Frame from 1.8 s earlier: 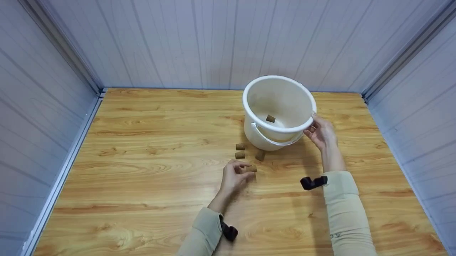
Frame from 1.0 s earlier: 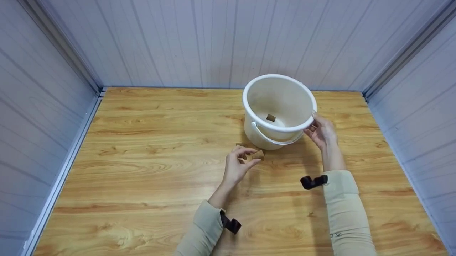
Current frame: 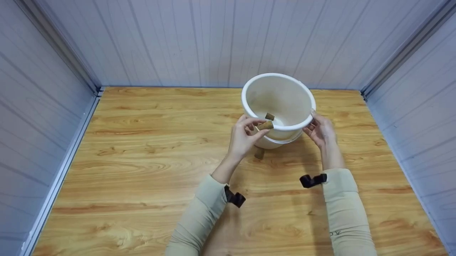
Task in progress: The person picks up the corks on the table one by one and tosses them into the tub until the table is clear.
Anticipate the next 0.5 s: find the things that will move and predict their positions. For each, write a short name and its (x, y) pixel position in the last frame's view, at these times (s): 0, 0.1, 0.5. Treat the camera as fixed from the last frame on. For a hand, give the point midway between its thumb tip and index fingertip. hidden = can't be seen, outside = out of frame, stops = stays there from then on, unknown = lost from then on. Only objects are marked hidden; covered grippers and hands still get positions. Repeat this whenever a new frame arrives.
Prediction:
brown cork: (266, 125) (265, 122) (269, 113)
left hand: (265, 124) (265, 121) (268, 112)

